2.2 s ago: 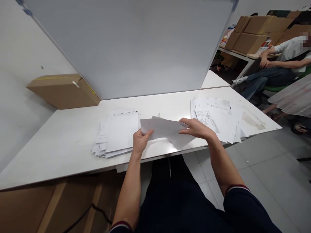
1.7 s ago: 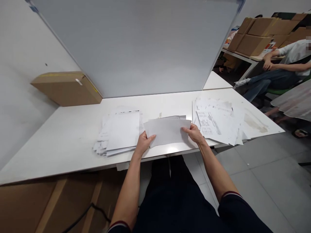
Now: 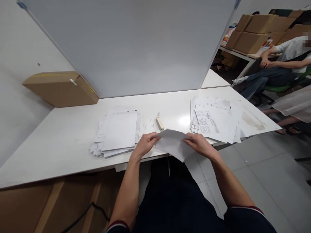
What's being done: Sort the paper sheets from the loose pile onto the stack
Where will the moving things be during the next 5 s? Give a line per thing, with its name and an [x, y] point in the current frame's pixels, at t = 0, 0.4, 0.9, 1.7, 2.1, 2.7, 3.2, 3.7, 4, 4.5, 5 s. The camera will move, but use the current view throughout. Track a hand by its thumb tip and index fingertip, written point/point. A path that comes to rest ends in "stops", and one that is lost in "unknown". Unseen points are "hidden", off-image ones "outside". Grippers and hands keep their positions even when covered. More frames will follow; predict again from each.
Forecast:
white paper sheets: [173, 143] [182, 145] [178, 141] [141, 135] [119, 132] stops
paper sheet with one blank side: [211, 122] [211, 122] [211, 122] [211, 122] [211, 122] [210, 120] [169, 127] [164, 134] [164, 134] [156, 139] hidden
printed paper sheet with oval logo: hidden hidden hidden hidden hidden hidden [216, 123] [216, 123] [215, 122] [170, 133] [163, 135]
left hand: [160, 137]/[162, 139] [155, 131]/[157, 125] [155, 134]/[162, 126] unknown
right hand: [185, 141]/[184, 140] [189, 143]/[188, 145] [187, 140]/[186, 142] unknown

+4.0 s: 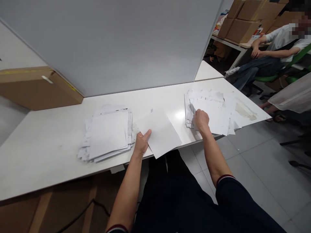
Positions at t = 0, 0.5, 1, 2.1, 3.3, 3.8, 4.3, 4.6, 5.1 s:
paper sheet with one blank side: [158, 133] [149, 139] hidden hidden hidden hidden hidden hidden hidden
printed paper sheet with oval logo: [210, 116] [164, 132] [156, 136] [160, 133] [174, 137] [175, 136] [117, 132] [110, 133] [110, 133]
left hand: [151, 130]/[151, 126] [147, 128]/[151, 127] [149, 130]/[151, 126] [153, 136]/[152, 132] [150, 131]/[156, 123] [149, 132]/[156, 123] [148, 130]/[149, 128] [154, 130]/[155, 123] [150, 131]/[154, 122]
right hand: [197, 112]/[196, 114] [179, 122]/[179, 125] [169, 128]/[169, 126] [182, 127]/[175, 130] [183, 134]/[182, 135] [184, 133]/[183, 134] [131, 126]/[134, 131] [130, 124]/[137, 126] [196, 131]/[199, 122]

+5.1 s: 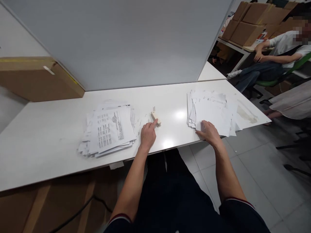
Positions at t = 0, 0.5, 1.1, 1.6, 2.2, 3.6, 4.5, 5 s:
white paper sheets: [212, 116] [211, 116] [172, 133] [174, 130] [160, 127] [180, 140] [178, 135] [128, 125]
left hand: [153, 129]/[157, 119] [152, 128]/[157, 119] [152, 130]/[156, 128] [157, 133]/[151, 124] [147, 131]/[148, 129] [150, 129]/[152, 123] [152, 130]/[158, 121] [155, 129]/[155, 124]
right hand: [197, 131]/[201, 122] [204, 126]/[201, 126] [190, 138]/[189, 141] [185, 129]/[182, 126] [171, 127]/[169, 123] [186, 137]/[184, 139] [185, 131]/[184, 133] [144, 122]/[143, 124]

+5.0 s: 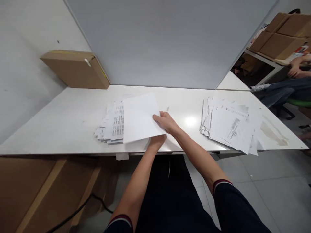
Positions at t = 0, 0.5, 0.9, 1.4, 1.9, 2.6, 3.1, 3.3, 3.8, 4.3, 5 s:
white paper sheets: [141, 118] [128, 122] stops
paper sheets, printed and blank: [228, 128] [228, 128] [228, 128] [231, 127] [214, 116] [180, 139] [180, 139] [180, 139] [173, 131] [176, 135] [175, 126]
right hand: [158, 118]/[156, 120] [160, 122]/[160, 124] [208, 130]/[220, 124] [213, 135]/[221, 129] [225, 129]/[222, 128] [193, 136]/[194, 139] [195, 136]/[194, 143] [195, 137]/[194, 144] [236, 131]/[230, 136] [194, 134]/[188, 139] [184, 130]/[181, 125]

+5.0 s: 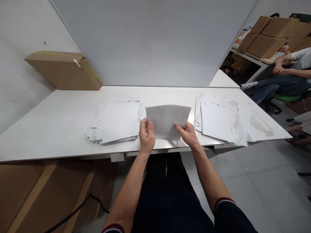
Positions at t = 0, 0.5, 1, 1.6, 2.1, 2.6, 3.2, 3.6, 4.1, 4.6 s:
paper sheets, printed and blank: [167, 122] [165, 121] [169, 128] [165, 123] [165, 121] [179, 128] [181, 137] [181, 136] [152, 130] [122, 122]
left hand: [152, 123]/[152, 119] [151, 121]/[150, 118] [155, 129]/[151, 121] [155, 127]/[151, 118] [158, 126]/[155, 117] [152, 125]/[153, 121] [155, 127]/[163, 118] [155, 128]/[163, 118] unknown
right hand: [176, 126]/[174, 122] [178, 123]/[176, 121] [178, 123]/[177, 125] [176, 121]/[175, 122] [175, 119]/[175, 121] [186, 121]/[187, 124] [185, 129]/[185, 130] [186, 129]/[186, 130] unknown

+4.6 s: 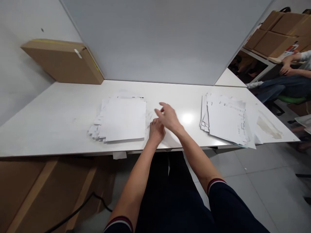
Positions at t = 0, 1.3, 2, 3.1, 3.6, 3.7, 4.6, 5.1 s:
paper sheets, printed and blank: [225, 123] [209, 109] [180, 126] [175, 125] [183, 110] [183, 110] [183, 118] [178, 125]
left hand: [165, 124]/[169, 117] [165, 122]/[167, 114] [165, 120]/[165, 120] [165, 120]/[165, 124] [167, 113]/[166, 117] [166, 113]/[165, 114] [165, 119]/[159, 115] [166, 129]/[167, 126]
right hand: [157, 109]/[159, 103] [220, 117]/[219, 120] [195, 127]/[201, 136] [187, 122]/[186, 124] [196, 113]/[197, 112] [195, 114]/[196, 112] [198, 116]/[193, 115] [193, 122]/[193, 126]

